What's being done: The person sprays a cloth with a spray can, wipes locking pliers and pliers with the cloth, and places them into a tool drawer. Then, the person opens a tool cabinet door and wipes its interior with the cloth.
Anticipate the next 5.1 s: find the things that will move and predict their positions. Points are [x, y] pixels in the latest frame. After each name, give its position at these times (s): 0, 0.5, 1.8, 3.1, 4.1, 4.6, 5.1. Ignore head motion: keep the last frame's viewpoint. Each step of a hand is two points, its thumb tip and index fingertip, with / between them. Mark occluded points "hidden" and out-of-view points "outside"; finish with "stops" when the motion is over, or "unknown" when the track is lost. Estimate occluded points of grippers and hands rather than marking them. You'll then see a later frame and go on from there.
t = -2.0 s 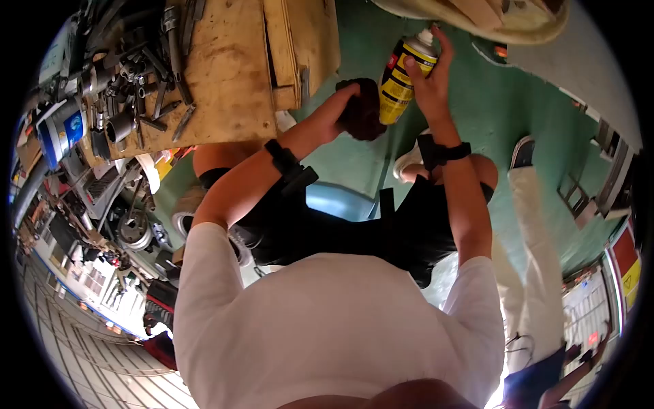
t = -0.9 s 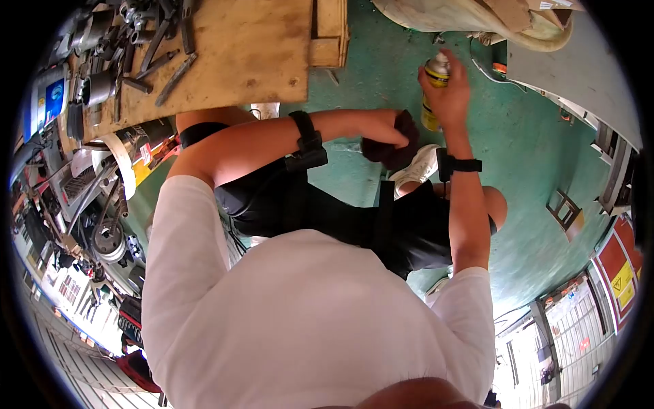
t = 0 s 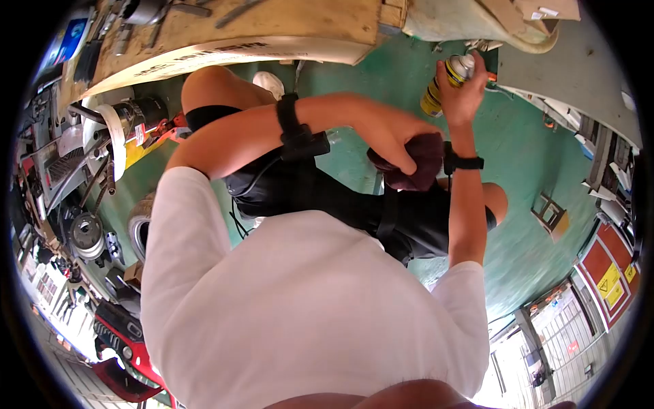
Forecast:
yellow spray can: [446, 85] outside outside outside outside hidden hidden
maroon cloth: [417, 162] [391, 180] [573, 255] hidden hidden [632, 230] [617, 247]
left hand: [405, 175]/[425, 167] [375, 179]/[413, 165] [561, 276]/[589, 217] unknown

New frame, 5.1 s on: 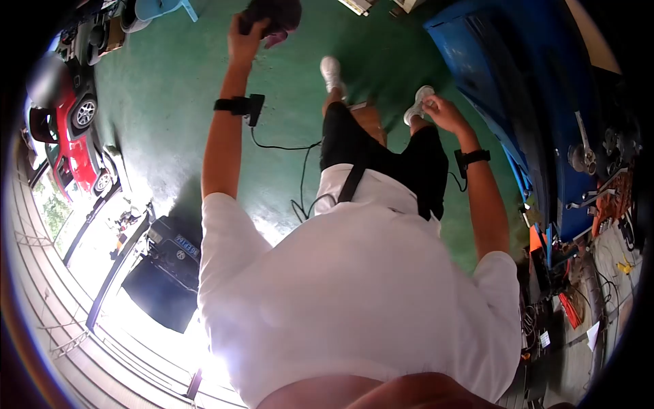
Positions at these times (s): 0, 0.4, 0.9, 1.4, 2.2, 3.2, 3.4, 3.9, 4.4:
maroon cloth: [272, 16] [313, 18] [350, 23] [350, 26] [345, 35] [301, 23] [303, 21] [264, 44] [306, 31]
white tool drawer with pliers: outside outside outside outside outside outside outside [315, 3] [310, 9]
small wooden stool: [368, 123] [368, 123] [363, 129] [353, 113] [370, 92] [356, 100] stops
left hand: [265, 20]/[258, 15] [314, 8]/outside [353, 30]/[348, 20] [337, 19]/[346, 4] [338, 31]/[349, 13] [284, 15]/[298, 9] [284, 15]/[292, 10] [269, 43]/[259, 37] [297, 24]/[301, 19]
right hand: [422, 107]/[423, 101] [394, 108]/[398, 105] [373, 116]/[371, 109] [366, 119]/[364, 111] [372, 92]/[372, 91] [359, 1]/outside [348, 9]/[348, 9] [331, 25]/[330, 24] [337, 19]/[333, 19]

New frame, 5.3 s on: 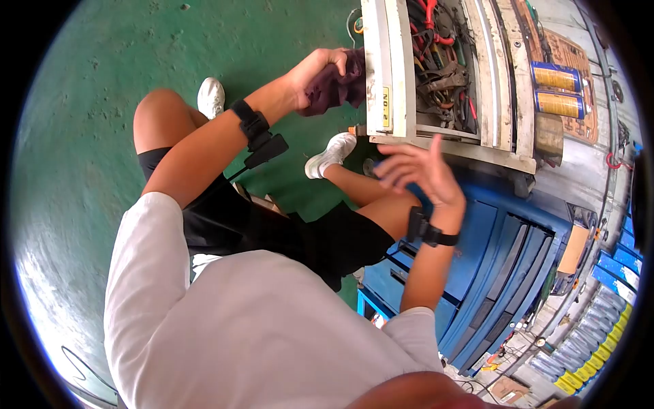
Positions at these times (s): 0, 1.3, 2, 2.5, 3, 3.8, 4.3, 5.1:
maroon cloth: [337, 84] [324, 45] [262, 42] [191, 34] [227, 53] [222, 41] [234, 72] [216, 67]
metal locking pliers: hidden [470, 86] [314, 40] [223, 42] [253, 54] [251, 40] [254, 47] [247, 39]
left hand: [346, 73]/[363, 66] [317, 26]/[343, 19] [231, 1]/outside [199, 3]/outside [238, 29]/[227, 17] [234, 24]/[212, 2] [248, 58]/[241, 39] [226, 66]/[215, 35]
right hand: [437, 133]/[381, 153] [477, 96]/[468, 85] [306, 84]/[353, 35] [221, 77]/[218, 51] [244, 73]/[239, 61] [242, 81]/[250, 67] [253, 87]/[258, 78] [253, 80]/[273, 89]

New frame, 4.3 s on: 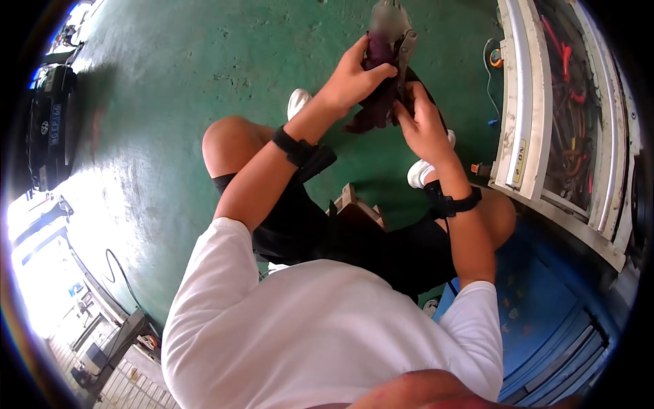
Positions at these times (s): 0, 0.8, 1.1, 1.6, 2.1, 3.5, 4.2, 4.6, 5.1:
maroon cloth: [379, 80] [361, 70] [363, 63] [361, 77] [377, 63] [357, 63] [378, 75] [396, 56] [387, 89]
metal locking pliers: [402, 59] [395, 50] [405, 37] [414, 37] [419, 41] [377, 63] [370, 72] [350, 68] [349, 71]
left hand: [395, 69]/[388, 48] [372, 71]/[362, 37] [376, 54]/[368, 24] [375, 72]/[370, 40] [385, 79]/[382, 49] [377, 65]/[357, 64] [398, 108]/[379, 68] [391, 74]/[385, 46] [339, 51]/[404, 55]
right hand: [396, 100]/[402, 92] [397, 93]/[414, 107] [407, 85]/[417, 100] [418, 77]/[421, 97] [420, 72]/[425, 94] [396, 102]/[403, 104] [393, 109]/[401, 110] [409, 96]/[403, 82] [397, 96]/[422, 52]

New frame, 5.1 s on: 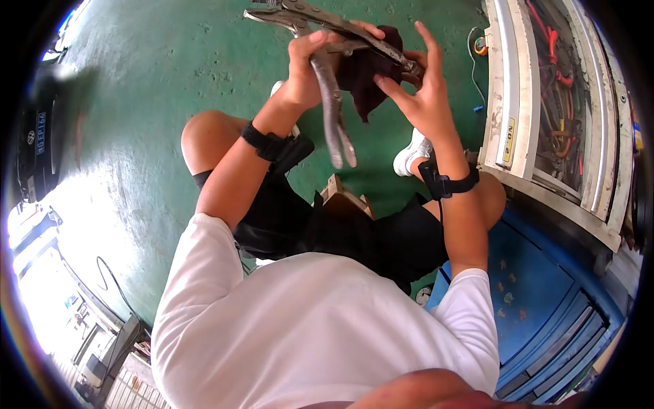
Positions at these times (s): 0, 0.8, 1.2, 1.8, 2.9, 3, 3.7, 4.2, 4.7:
maroon cloth: [369, 70] [380, 81] [370, 106] [365, 114] [348, 95] [337, 102] [351, 98] [363, 100] [358, 124]
metal locking pliers: [329, 51] [328, 37] [343, 54] [304, 33] [281, 35] [290, 35] [302, 23] [296, 18] [357, 40]
left hand: [318, 30]/[386, 35] [315, 5]/[329, 21] [348, 26]/[353, 34] [262, 6]/[314, 1] [226, 1]/outside outside [308, 3]/[327, 1] outside [380, 53]/[376, 25]
right hand: [379, 78]/[404, 33] [404, 57]/[397, 41] [357, 122]/[343, 78] [346, 130]/[346, 90] [343, 96]/[347, 66] [329, 108]/[326, 77] [326, 118]/[358, 85] [331, 109]/[402, 34] [335, 118]/[359, 57]

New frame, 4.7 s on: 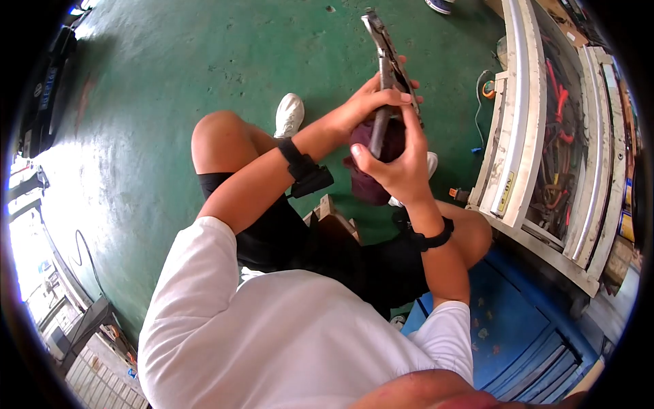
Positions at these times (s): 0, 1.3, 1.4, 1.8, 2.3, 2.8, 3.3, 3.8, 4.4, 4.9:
maroon cloth: [375, 158] [386, 161] [407, 177] [426, 112] [437, 118] [413, 123] [428, 119] [432, 117] [421, 147] [425, 118]
metal locking pliers: [388, 77] [346, 66] [340, 62] [392, 95] [406, 101] [390, 95] [400, 103] [402, 92] [413, 100] [391, 74]
left hand: [407, 95]/[405, 63] [363, 49]/[372, 56] [354, 39]/[362, 52] [410, 118]/[401, 120] [416, 133]/[405, 135] [402, 126]/[386, 121] [404, 136]/[387, 128] [392, 127]/[381, 98] [393, 130]/[397, 97] [377, 101]/[364, 82]
right hand: [355, 149]/[387, 94] [363, 135]/[385, 116] [379, 151]/[398, 122] [429, 98]/[437, 87] [439, 94]/[467, 95] [405, 103]/[429, 100] [432, 98]/[459, 106] [438, 96]/[464, 99] [435, 97]/[432, 94] [439, 93]/[458, 89]

